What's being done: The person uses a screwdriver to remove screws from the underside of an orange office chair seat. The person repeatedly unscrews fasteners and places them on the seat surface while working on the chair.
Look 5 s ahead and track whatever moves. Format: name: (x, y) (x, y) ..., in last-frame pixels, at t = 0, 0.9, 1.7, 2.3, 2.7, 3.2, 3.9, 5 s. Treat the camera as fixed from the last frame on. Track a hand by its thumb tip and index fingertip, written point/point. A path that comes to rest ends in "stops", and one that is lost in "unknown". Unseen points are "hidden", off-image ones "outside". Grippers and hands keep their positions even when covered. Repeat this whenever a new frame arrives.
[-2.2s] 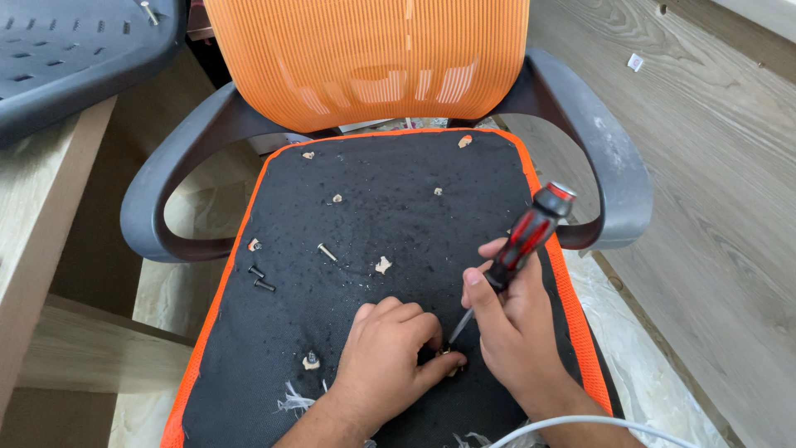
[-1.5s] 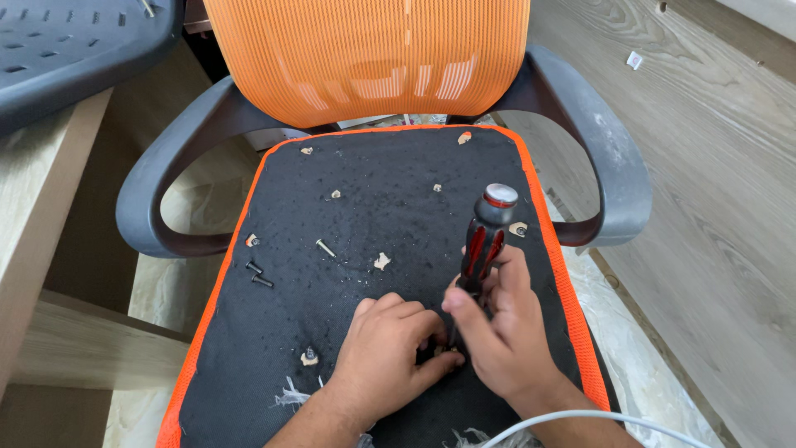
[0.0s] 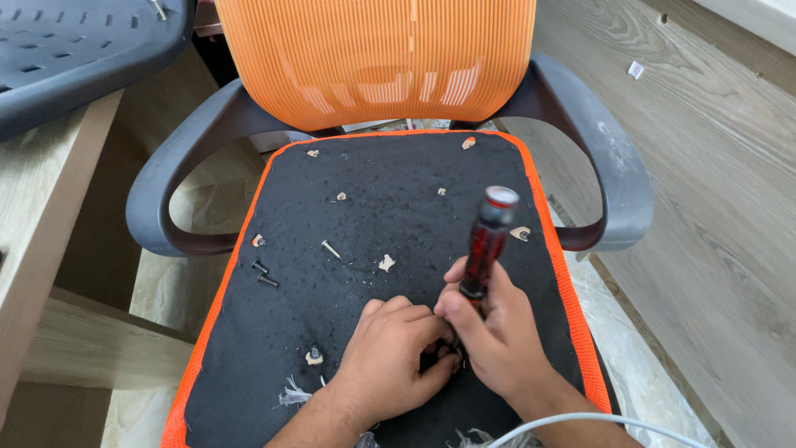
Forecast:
right hand: (449, 296)/(450, 279) (470, 294)/(459, 285) (446, 308)/(446, 296) (458, 301)/(462, 289) (472, 295)/(455, 285) (486, 292)/(459, 282) (457, 294)/(460, 281) (498, 292)/(465, 279)

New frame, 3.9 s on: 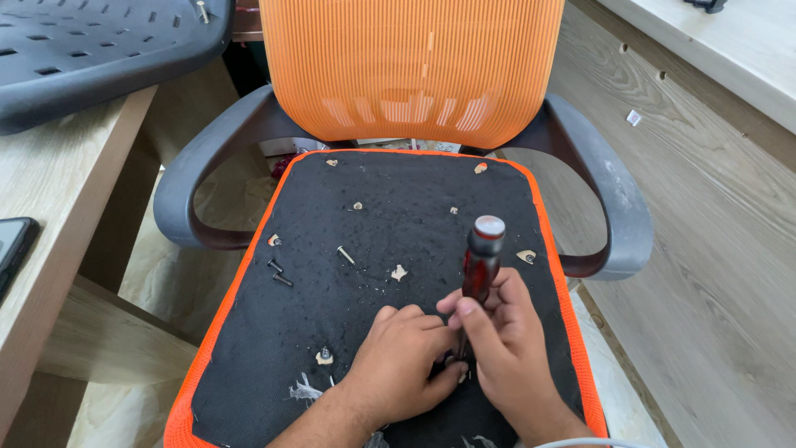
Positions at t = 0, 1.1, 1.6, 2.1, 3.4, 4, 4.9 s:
red and black screwdriver: (478, 280) (501, 279) (505, 277) (504, 285) (502, 295) (522, 296) (512, 298)
right hand: (467, 303)/(470, 292) (505, 305)/(474, 291) (498, 305)/(474, 288) (476, 314)/(479, 296) (466, 308)/(473, 306) (471, 310)/(482, 301) (471, 317)/(478, 308)

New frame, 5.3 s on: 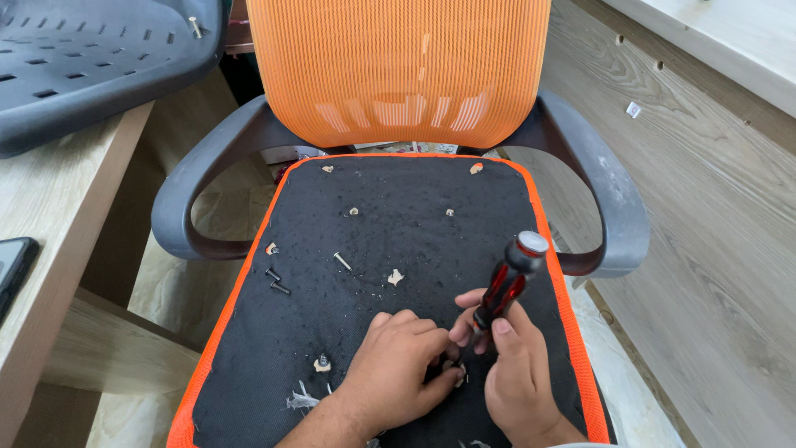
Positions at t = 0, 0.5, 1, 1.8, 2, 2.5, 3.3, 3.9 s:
red and black screwdriver: (501, 292) (523, 297) (498, 287) (493, 277) (515, 296) (507, 291) (518, 298) (504, 294)
right hand: (503, 320)/(465, 304) (477, 316)/(478, 299) (487, 316)/(465, 299) (480, 306)/(473, 295) (474, 312)/(481, 298) (473, 312)/(475, 303) (468, 317)/(481, 298) (471, 317)/(476, 305)

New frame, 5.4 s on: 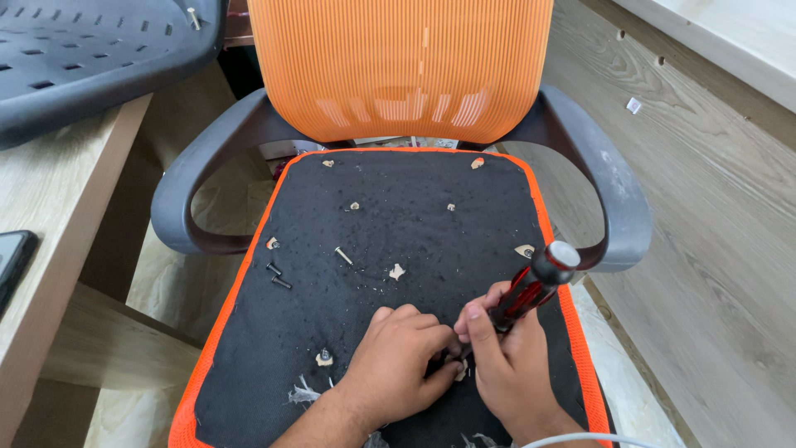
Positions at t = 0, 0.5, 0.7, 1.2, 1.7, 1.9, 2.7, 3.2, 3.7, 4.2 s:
red and black screwdriver: (522, 297) (508, 295) (493, 283) (507, 284) (508, 293) (517, 286) (498, 296) (537, 287) (528, 294) (539, 281)
right hand: (475, 309)/(483, 299) (503, 323)/(468, 297) (478, 316)/(473, 299) (513, 316)/(475, 291) (474, 319)/(479, 302) (499, 307)/(489, 285) (476, 324)/(471, 282) (506, 291)/(506, 280) (488, 311)/(500, 292) (500, 286)/(516, 274)

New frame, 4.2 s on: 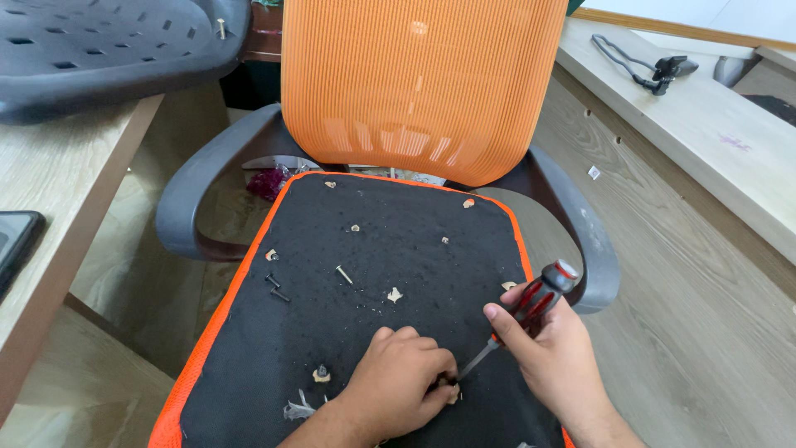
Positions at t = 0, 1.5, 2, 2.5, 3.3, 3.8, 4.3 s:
red and black screwdriver: (527, 311) (525, 320) (546, 336) (545, 323) (537, 313) (536, 310) (554, 325)
right hand: (493, 313)/(507, 303) (489, 343)/(495, 324) (505, 354)/(503, 322) (522, 337)/(512, 320) (521, 349)/(507, 319) (495, 332)/(498, 328) (503, 326)/(503, 328)

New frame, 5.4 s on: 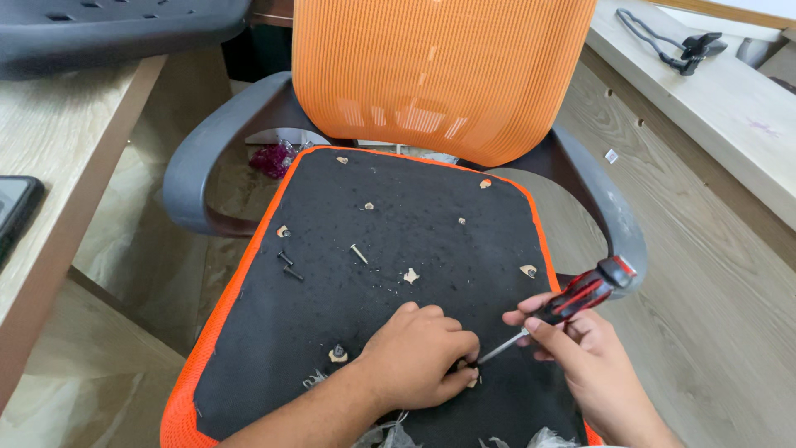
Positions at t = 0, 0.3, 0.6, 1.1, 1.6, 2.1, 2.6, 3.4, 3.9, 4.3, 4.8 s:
red and black screwdriver: (568, 304) (532, 313) (572, 301) (540, 318) (573, 308) (544, 286) (561, 328) (544, 321) (546, 298) (560, 319) (556, 314)
right hand: (534, 320)/(524, 306) (502, 344)/(501, 311) (521, 307)/(524, 305) (498, 342)/(504, 308) (538, 332)/(530, 303) (501, 305)/(505, 292) (506, 344)/(519, 314) (503, 347)/(514, 318) (510, 326)/(508, 306) (503, 336)/(509, 309) (517, 341)/(509, 300)

